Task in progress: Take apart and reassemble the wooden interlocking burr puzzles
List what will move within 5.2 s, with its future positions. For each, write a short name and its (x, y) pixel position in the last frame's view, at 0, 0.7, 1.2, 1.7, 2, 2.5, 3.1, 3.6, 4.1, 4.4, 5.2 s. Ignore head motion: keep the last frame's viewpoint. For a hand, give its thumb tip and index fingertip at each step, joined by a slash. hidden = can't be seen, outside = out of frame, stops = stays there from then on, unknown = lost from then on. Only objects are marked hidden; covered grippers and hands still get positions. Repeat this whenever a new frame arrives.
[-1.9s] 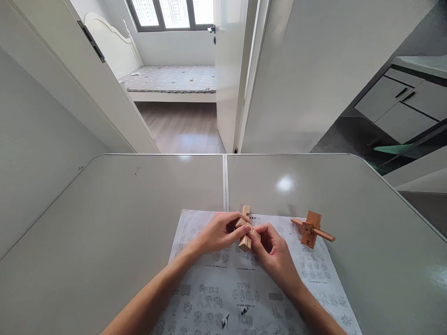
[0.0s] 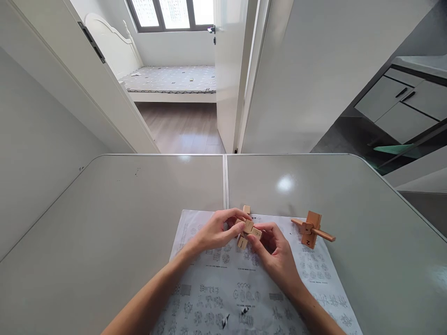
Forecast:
light wooden burr puzzle: (247, 233) (247, 232) (247, 231) (244, 234) (244, 235) (248, 229) (228, 200) (231, 203) (234, 203) stops
light notched wooden puzzle piece: (247, 210) (247, 210) (247, 210) (247, 210) (247, 210) (247, 210) (247, 210) (251, 230) (258, 224) (259, 221) (261, 215)
left hand: (245, 224)/(251, 224) (248, 225)/(251, 224) (247, 224)/(251, 225) (248, 225)/(251, 228) (249, 226)/(252, 229) (254, 259)/(254, 223) (236, 211)/(232, 195) (240, 214)/(234, 198) (244, 216)/(237, 199) (243, 215)/(237, 198) (245, 221)/(238, 201)
right hand: (250, 236)/(254, 232) (251, 235)/(254, 234) (250, 235)/(254, 234) (249, 238)/(252, 237) (248, 239)/(252, 238) (253, 232)/(256, 232) (250, 237)/(246, 222) (244, 239)/(241, 227) (252, 235)/(247, 222) (252, 228)/(249, 220) (255, 225)/(251, 217)

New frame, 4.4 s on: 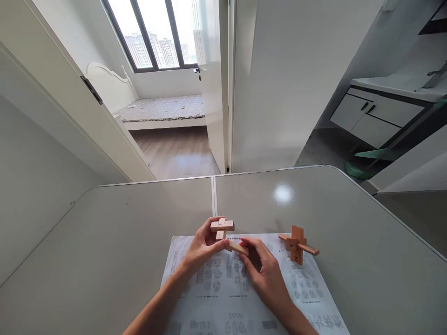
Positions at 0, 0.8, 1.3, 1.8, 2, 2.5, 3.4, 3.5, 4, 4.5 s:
light wooden burr puzzle: (222, 228) (223, 231) (224, 233) (227, 238) (229, 240) (233, 243) (234, 246) (234, 245) (233, 253) (236, 254)
left hand: (230, 240)/(226, 222) (232, 246)/(227, 225) (235, 248)/(228, 225) (236, 254)/(229, 227) (236, 257)/(231, 229) (232, 253)/(235, 234) (234, 255)/(238, 236) (238, 258)/(237, 234) (241, 286)/(241, 246) (242, 285)/(242, 245)
right hand: (242, 252)/(239, 244) (243, 249)/(241, 240) (246, 247)/(240, 243) (248, 250)/(239, 244) (248, 251)/(243, 242) (242, 253)/(243, 245) (241, 259)/(239, 250) (247, 253)/(244, 245) (245, 252)/(237, 253) (244, 257)/(241, 254)

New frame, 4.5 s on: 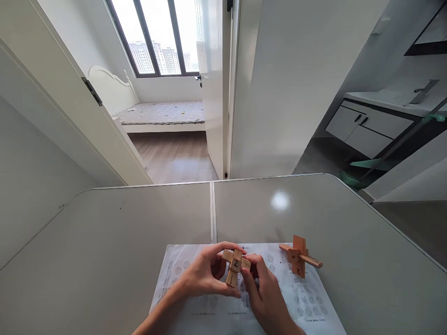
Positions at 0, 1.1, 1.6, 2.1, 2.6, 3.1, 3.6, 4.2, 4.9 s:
light wooden burr puzzle: (236, 266) (235, 268) (263, 237) (270, 237) stops
left hand: (242, 301)/(242, 256) (246, 296)/(246, 253) (222, 244)/(225, 229) (197, 235)/(183, 248) (192, 232)/(179, 250) (191, 232)/(179, 250) (191, 232)/(179, 250) (203, 234)/(183, 250) (201, 243)/(181, 251)
right hand: (244, 270)/(241, 266) (243, 260)/(241, 279) (263, 245)/(262, 249) (269, 243)/(275, 253) (272, 244)/(275, 252) (273, 242)/(270, 248) (263, 250)/(267, 268) (259, 265)/(274, 275) (271, 252)/(280, 277)

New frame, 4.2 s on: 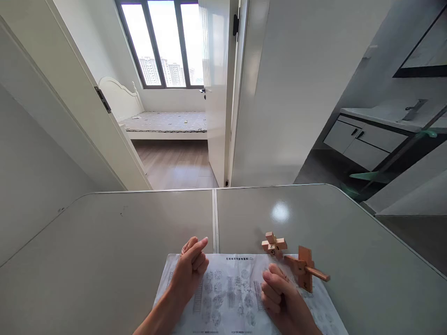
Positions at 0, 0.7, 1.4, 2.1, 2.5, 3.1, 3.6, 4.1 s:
left hand: (208, 240)/(186, 257) (205, 250)/(184, 258) (200, 250)/(182, 260) (204, 255)/(185, 261) (203, 256)/(186, 260) (200, 255)/(184, 260) stops
right hand: (266, 275)/(281, 287) (278, 262)/(287, 290) (279, 268)/(292, 295) (282, 270)/(293, 295) (285, 270)/(294, 295) (286, 272)/(295, 296) (308, 286)/(330, 305) unknown

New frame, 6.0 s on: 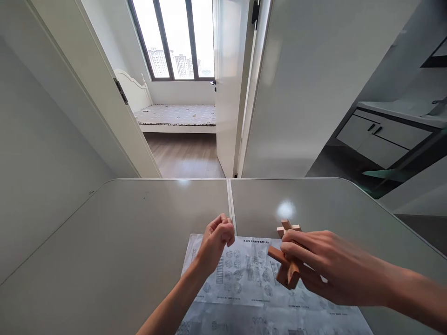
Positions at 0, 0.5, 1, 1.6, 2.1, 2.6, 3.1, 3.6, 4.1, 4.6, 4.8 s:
reddish-brown wooden cross puzzle with dowel: (288, 266) (244, 253) (235, 244) (233, 239) (237, 241) (239, 242) (242, 238) stops
left hand: (234, 227)/(222, 235) (249, 273)/(254, 239) (250, 266)/(237, 227) (248, 257)/(230, 223) (251, 259)/(233, 224) (253, 262)/(238, 226) (242, 247)/(237, 232) (244, 248)/(240, 232) stops
right hand: (300, 263)/(290, 274) (252, 254)/(242, 244) (244, 255)/(246, 229) (241, 254)/(237, 244) (239, 256)/(237, 252) (240, 253)/(241, 257) (242, 243)/(244, 250) (243, 241)/(242, 247) (244, 242)/(243, 247) (244, 242)/(243, 250) (245, 240)/(244, 251)

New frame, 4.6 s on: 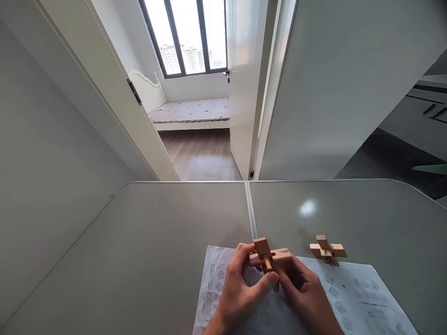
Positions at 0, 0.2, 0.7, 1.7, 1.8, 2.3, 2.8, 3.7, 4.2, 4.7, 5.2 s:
left hand: (274, 275)/(268, 254) (274, 275)/(267, 254) (275, 276)/(268, 256) (280, 282)/(270, 266) (280, 283)/(270, 268) (281, 287)/(266, 272) (273, 275)/(265, 269) (272, 275)/(264, 264) (279, 287)/(272, 255) stops
right hand: (274, 265)/(270, 269) (275, 263)/(271, 272) (283, 260)/(272, 275) (285, 257)/(279, 285) (285, 258)/(280, 286) (282, 259)/(280, 288) (270, 270)/(268, 276) (271, 273)/(266, 273) (274, 269)/(269, 273) (272, 272)/(267, 268) (270, 273)/(266, 267)

